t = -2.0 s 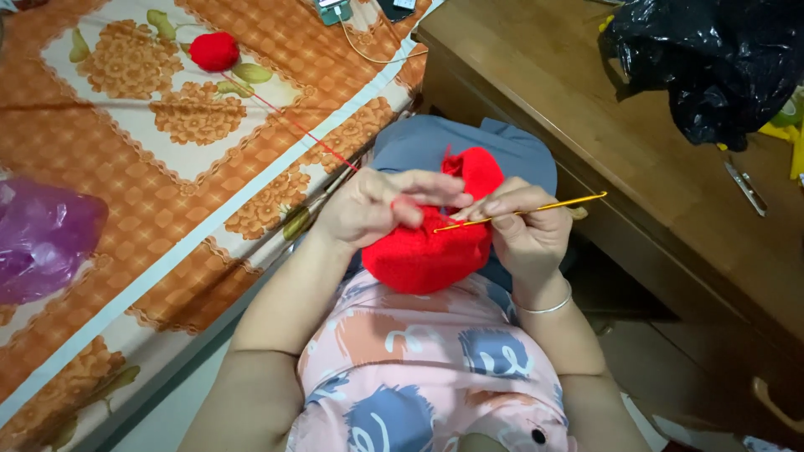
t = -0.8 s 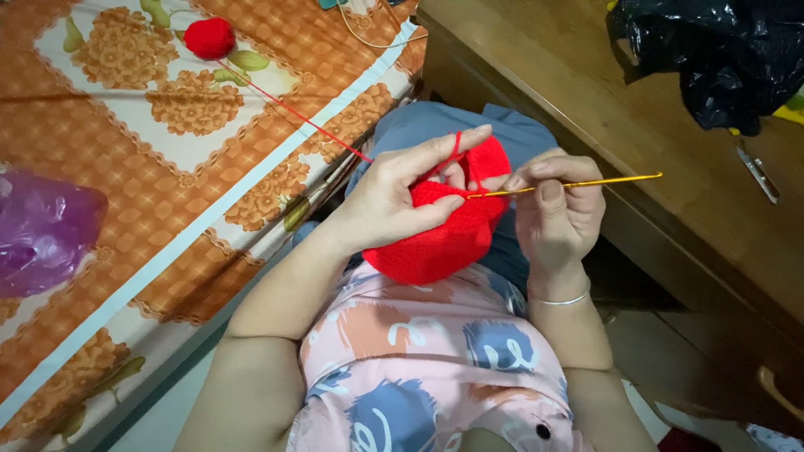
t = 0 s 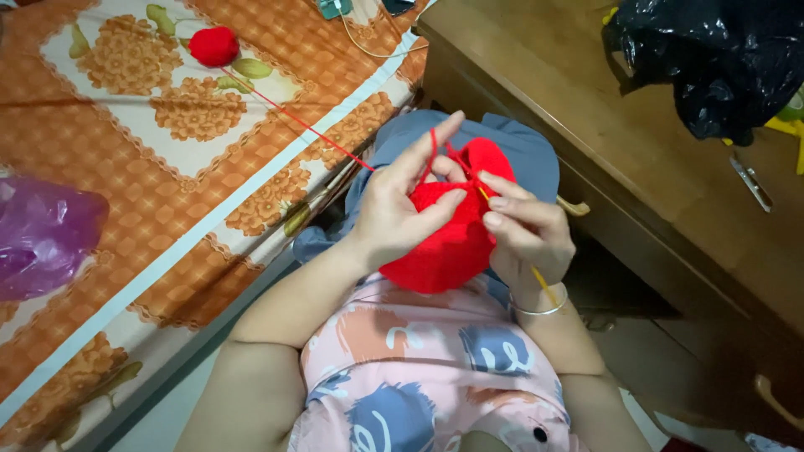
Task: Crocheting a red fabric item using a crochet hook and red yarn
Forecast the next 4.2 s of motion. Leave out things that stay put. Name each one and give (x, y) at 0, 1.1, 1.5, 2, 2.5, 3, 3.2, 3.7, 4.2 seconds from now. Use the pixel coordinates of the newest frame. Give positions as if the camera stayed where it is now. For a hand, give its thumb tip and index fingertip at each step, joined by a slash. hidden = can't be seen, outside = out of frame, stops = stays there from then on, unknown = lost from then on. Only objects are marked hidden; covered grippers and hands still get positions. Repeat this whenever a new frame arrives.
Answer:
gold crochet hook: (519, 245) (552, 213) (471, 236) (452, 231) (493, 162) (525, 168) (515, 168) (519, 169) (555, 168)
red crocheted fabric: (447, 235) (441, 237) (403, 254) (403, 249) (450, 167) (466, 170) (469, 174) (455, 191) (453, 195)
left hand: (461, 191)/(456, 116) (460, 180)/(473, 122) (418, 208)/(432, 185) (414, 242)/(429, 205) (449, 162)/(456, 103) (459, 133)/(463, 87) (460, 146)/(460, 106) (472, 170)/(456, 98) (474, 172)/(476, 102)
right hand: (487, 215)/(487, 220) (545, 210)/(533, 200) (449, 226)/(445, 225) (436, 235)/(429, 233) (467, 159)/(467, 156) (497, 152)/(496, 150) (495, 146)/(491, 145) (497, 158)/(501, 156) (541, 164)/(526, 151)

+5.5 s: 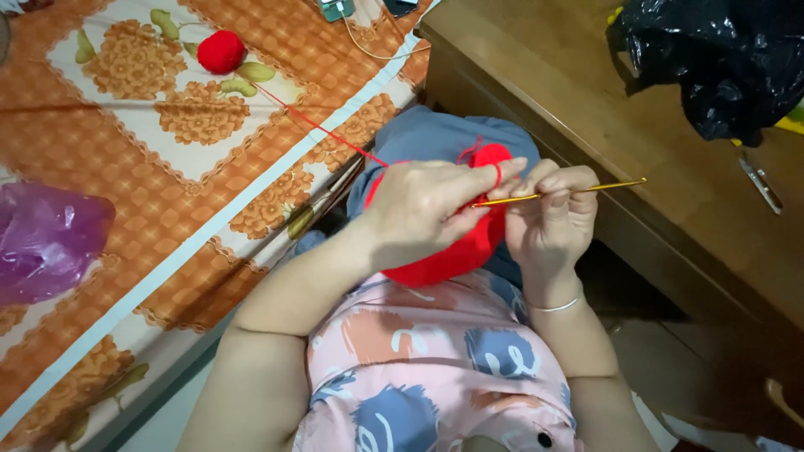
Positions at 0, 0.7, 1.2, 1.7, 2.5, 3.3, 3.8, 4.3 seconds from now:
gold crochet hook: (559, 192) (536, 188) (540, 188) (560, 198) (500, 237) (536, 231) (526, 214) (518, 193)
left hand: (485, 209)/(509, 174) (488, 213)/(493, 176) (462, 207)/(481, 152) (463, 203)/(474, 148) (461, 198)/(459, 140) (453, 189)/(466, 153) (461, 193)/(474, 170) (463, 198)/(453, 146)
right hand: (561, 190)/(544, 188) (519, 188)/(514, 187) (535, 182)/(531, 180) (544, 192)/(543, 191) (482, 219)/(470, 220) (518, 224)/(507, 217) (498, 189)/(499, 184) (516, 191)/(518, 181)

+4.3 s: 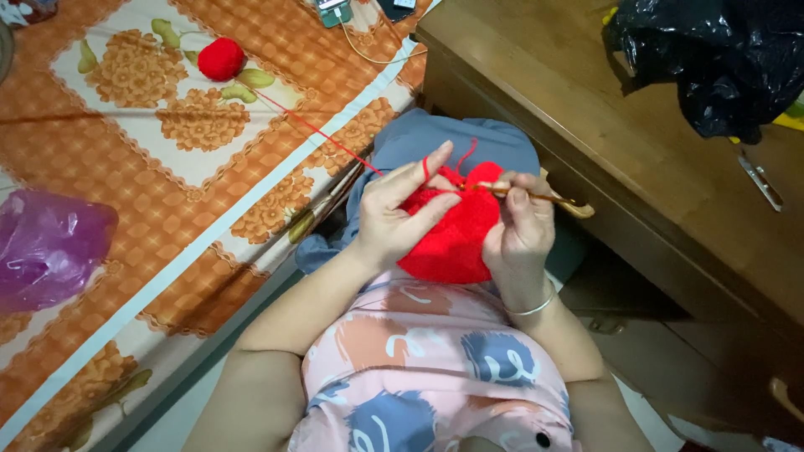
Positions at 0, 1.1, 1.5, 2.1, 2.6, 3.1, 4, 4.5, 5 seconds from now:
gold crochet hook: (518, 193) (560, 219) (559, 226) (547, 240) (561, 206) (550, 190) (517, 190) (533, 175) (551, 187)
left hand: (461, 200)/(450, 148) (463, 218)/(482, 154) (460, 221)/(485, 160) (457, 216)/(485, 158) (457, 221)/(493, 165) (467, 209)/(486, 155) (470, 234)/(478, 153) (457, 199)/(465, 144) (457, 197)/(461, 137)
right hand: (516, 191)/(518, 182) (538, 212)/(526, 205) (525, 216)/(519, 214) (509, 217)/(503, 227) (540, 201)/(525, 201) (545, 184)/(536, 186) (495, 191)/(500, 186) (509, 177)/(517, 173) (527, 183)/(530, 176)

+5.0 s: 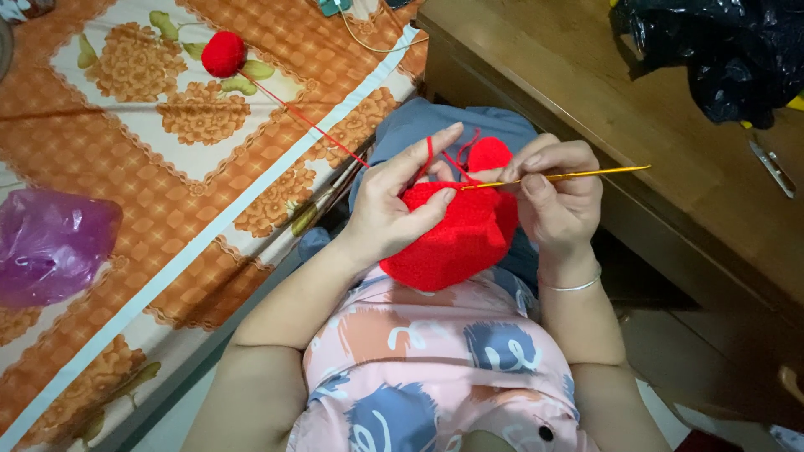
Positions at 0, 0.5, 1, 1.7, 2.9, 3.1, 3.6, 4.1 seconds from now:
gold crochet hook: (554, 177) (557, 206) (532, 228) (541, 234) (520, 182) (570, 186) (521, 185) (533, 179)
red crocheted fabric: (457, 231) (457, 231) (457, 230) (445, 236) (446, 241) (461, 210) (467, 212) (454, 221)
left hand: (456, 188)/(460, 126) (456, 190)/(456, 127) (458, 189)/(449, 124) (441, 176)/(437, 114) (463, 194)/(467, 128) (478, 206)/(500, 193) (462, 210)/(464, 136) (455, 195)/(461, 117)
right hand: (529, 173)/(533, 166) (510, 186)/(513, 189) (488, 200)/(486, 205) (514, 223)/(502, 224) (501, 182)/(498, 177) (518, 191)/(514, 186) (494, 186)/(490, 182) (519, 179)/(507, 173)

